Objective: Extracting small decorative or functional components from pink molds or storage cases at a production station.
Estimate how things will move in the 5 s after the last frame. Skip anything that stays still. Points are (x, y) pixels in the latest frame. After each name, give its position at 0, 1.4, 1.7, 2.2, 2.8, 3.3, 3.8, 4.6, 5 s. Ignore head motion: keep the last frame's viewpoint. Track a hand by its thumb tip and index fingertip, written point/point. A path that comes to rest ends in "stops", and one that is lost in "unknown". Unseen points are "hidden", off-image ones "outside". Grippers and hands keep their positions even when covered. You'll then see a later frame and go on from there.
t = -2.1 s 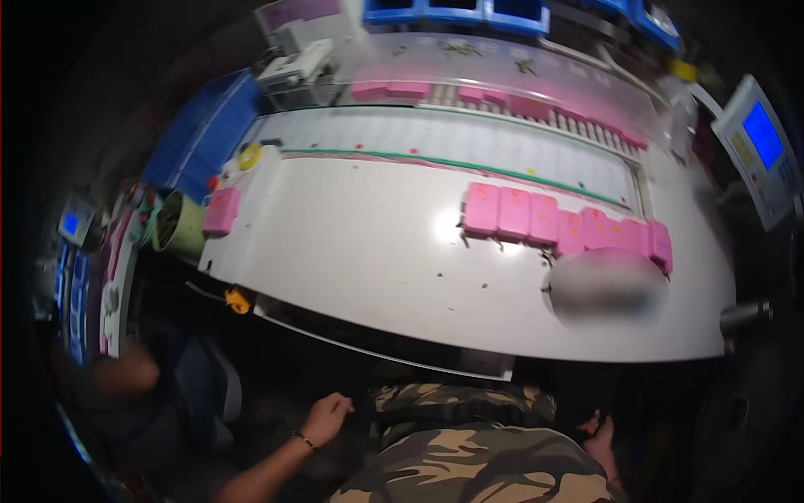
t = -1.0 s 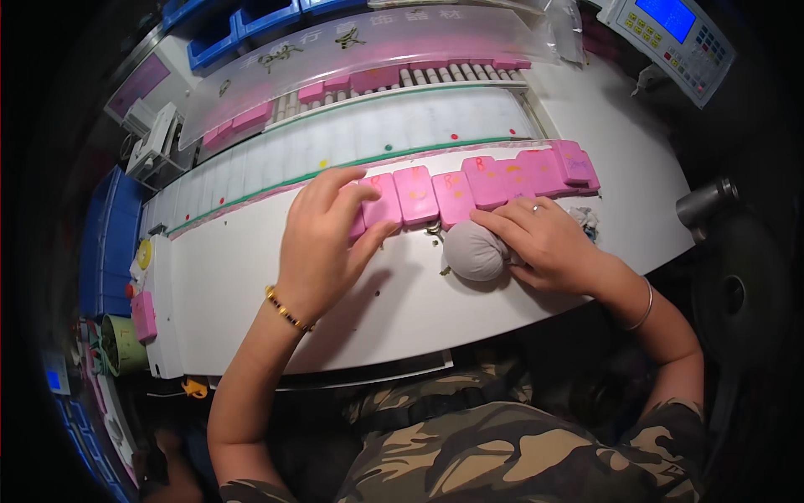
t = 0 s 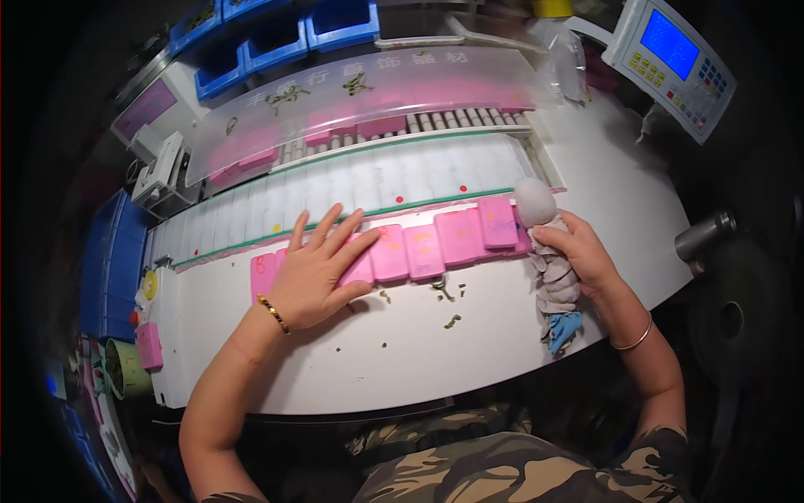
gray cloth powder pouch: (550, 262) (542, 245) stops
pink mold with blue writing and blue cavity: (498, 221) (426, 232) (451, 226) (459, 284) (409, 338) (422, 339) (443, 309) (417, 355) (395, 340)
pink mold with blue dot: (520, 240) hidden hidden (431, 249) stops
plain pink mold with red stripe: (479, 236) (397, 254) stops
pink mold with yellow dot and red stripe: (455, 236) (364, 262) stops
pink mold with yellow arc and blue number: (423, 250) (330, 278) stops
pink mold marked B with yellow dot: (389, 253) (299, 280) stops
pink mold marked 8 with yellow marks: (358, 264) (270, 289) stops
pink mold with red 8: (281, 263) (224, 300) stops
pink mold with red B: (263, 277) (206, 307) stops
left hand: (371, 290)/(373, 232) outside outside outside (430, 368)/(397, 287) (422, 375)/(404, 298) (450, 383)/(405, 319) (381, 298)/(406, 313) (348, 285)/(383, 304)
right hand: (536, 230)/(529, 218) (420, 270)/(407, 211) (440, 267)/(426, 201) (448, 314)/(447, 272) (424, 393)/(411, 309) (433, 357)/(422, 308) (443, 309)/(422, 273) (419, 353)/(413, 318) (440, 345)/(436, 342)

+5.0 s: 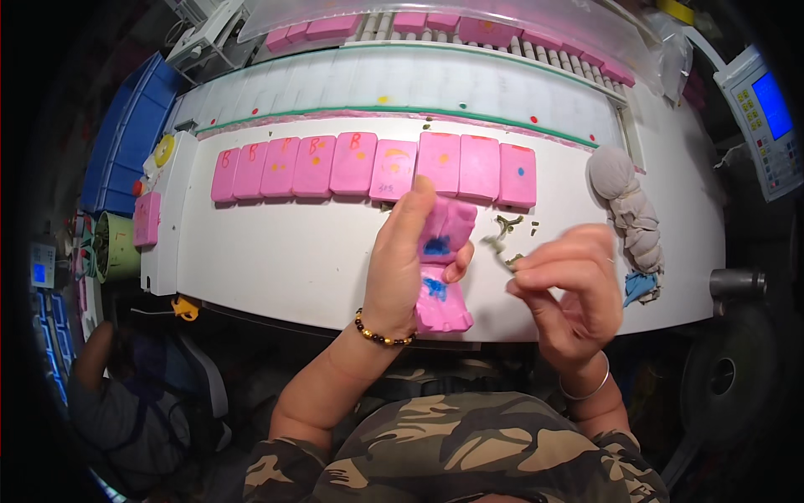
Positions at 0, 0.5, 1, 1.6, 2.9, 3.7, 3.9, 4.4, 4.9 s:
pink mold with blue writing and blue cavity: (442, 264) (455, 324) (459, 320) hidden (484, 290) (459, 326) (464, 318) (478, 292) (468, 166)
left hand: (417, 183)/(450, 218) (488, 277)/(496, 275) (487, 279)/(488, 276) (481, 286)/(504, 272) (488, 259)/(490, 244) (499, 257)/(503, 276) (496, 254)/(499, 264) (514, 242)/(509, 243) (535, 157)/(522, 166)
right hand: (514, 284)/(522, 279) (511, 306)/(505, 290) (506, 297)/(516, 294) (513, 277)/(518, 270) (529, 244)/(525, 254) (509, 250)/(498, 239) (510, 244)/(501, 235) (527, 217)/(522, 218) (569, 214)/(569, 179)

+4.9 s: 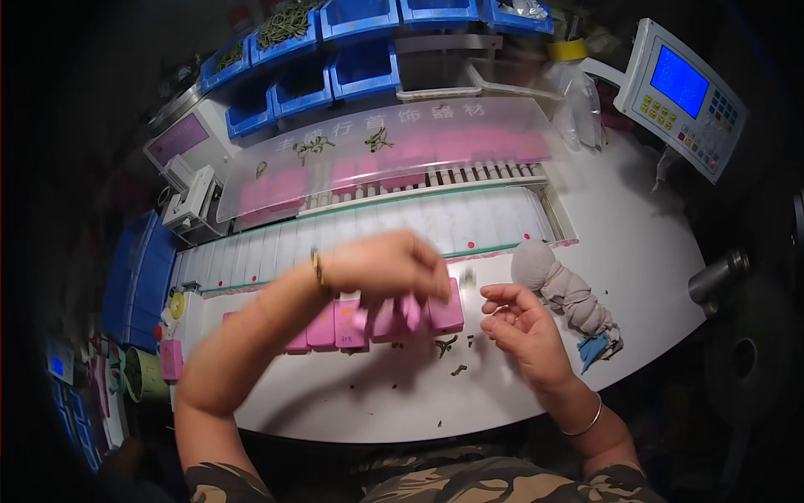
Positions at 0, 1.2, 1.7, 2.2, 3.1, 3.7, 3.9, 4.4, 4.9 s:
gray cloth powder pouch: (565, 296) (565, 296) (540, 282) (466, 309) (443, 333) (521, 294) (543, 306) stops
pink mold with blue writing and blue cavity: (392, 314) (386, 355) (384, 359) (364, 370) (283, 370) (315, 347) (349, 365) (390, 352) (459, 328)
left hand: (442, 292)/(436, 300) (380, 272)/(450, 305) (397, 285)/(451, 302) (377, 289)/(421, 297) (316, 284)/(367, 255) (343, 279)/(388, 280) (385, 322)/(400, 299) (416, 346)/(420, 321) (445, 341)/(412, 319)
right hand: (484, 325)/(484, 293) (446, 398)/(428, 387) (556, 306)/(532, 256) (488, 342)/(434, 317) (457, 369)/(398, 351) (516, 313)/(497, 275) (430, 347)/(425, 305) (431, 358)/(435, 333) (451, 309)/(458, 297)

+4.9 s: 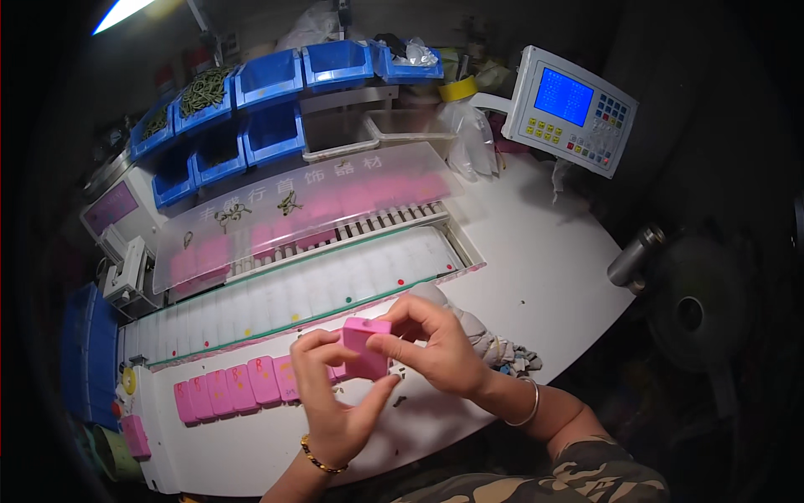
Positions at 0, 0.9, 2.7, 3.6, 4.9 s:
pink mold with blue writing and blue cavity: (366, 347) (320, 350) (163, 331) stops
pink mold with blue dot: (365, 343) (365, 343) (357, 396) (357, 414) (362, 445)
left hand: (377, 375)/(342, 360) (342, 378)/(317, 358) (378, 423)/(359, 353) (332, 369)/(352, 371) (357, 395)/(369, 392)
right hand: (373, 344)/(378, 334) (571, 153)/(575, 144) (366, 423)/(351, 365) (361, 423)/(342, 364) (374, 405)/(363, 404)

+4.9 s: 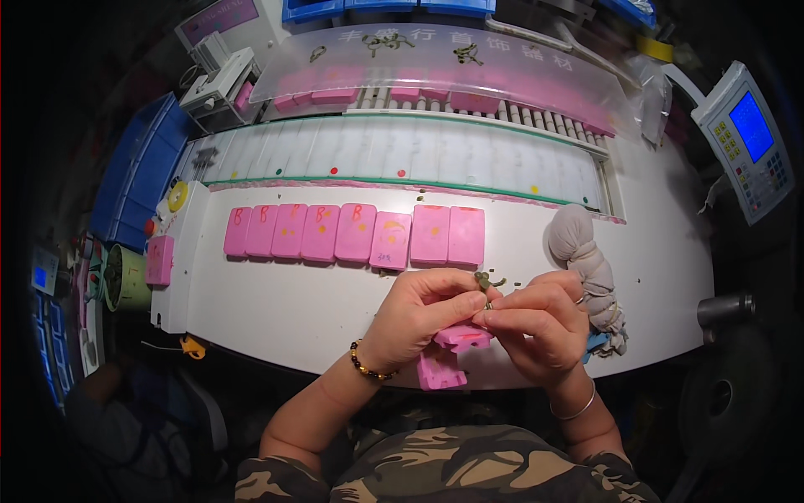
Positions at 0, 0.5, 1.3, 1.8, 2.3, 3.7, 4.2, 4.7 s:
gray cloth powder pouch: (588, 269) (588, 269) (588, 269) (588, 269) (588, 269) (588, 269) (588, 269) (570, 275)
pink mold with blue dot: (450, 355) (449, 345) (450, 345) (450, 345) (446, 348) (443, 357) (425, 339) (428, 282)
left hand: (477, 295)/(490, 298) (468, 305)/(478, 300) (470, 302)/(478, 299) (468, 319)/(467, 312) (459, 301)/(461, 292) (469, 312)/(472, 304) (432, 276)/(441, 280) (410, 224)/(434, 234)
right hand: (489, 314)/(490, 311) (480, 321)/(490, 314) (498, 319)/(495, 308) (482, 324)/(494, 313) (504, 297)/(506, 294) (498, 283)/(491, 275) (586, 104)/(588, 78) (558, 297)/(568, 217)

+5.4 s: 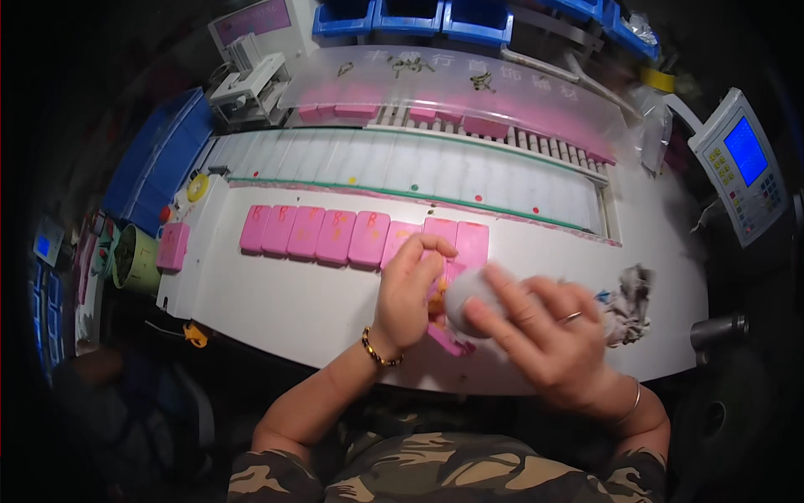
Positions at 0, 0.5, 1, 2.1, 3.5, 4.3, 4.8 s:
gray cloth powder pouch: (528, 308) (539, 289) (584, 303) (592, 296) stops
pink mold with blue dot: (446, 308) (442, 289) (400, 249) (407, 185) (283, 135) stops
plain pink mold with red stripe: (472, 245) (472, 245) (472, 245) (472, 245) (482, 279) (491, 259) (488, 253)
left hand: (435, 252)/(452, 249) (438, 248)/(449, 244) (381, 202)/(406, 214) (411, 213)/(399, 188) (364, 123)/(353, 100) (403, 128)/(369, 93) (361, 92)/(346, 81)
right hand: (505, 325)/(487, 298) (509, 327)/(485, 292) (571, 297)/(553, 259) (483, 255)/(496, 195) (475, 320)/(502, 235) (481, 301)/(509, 219) (480, 290)/(510, 214)

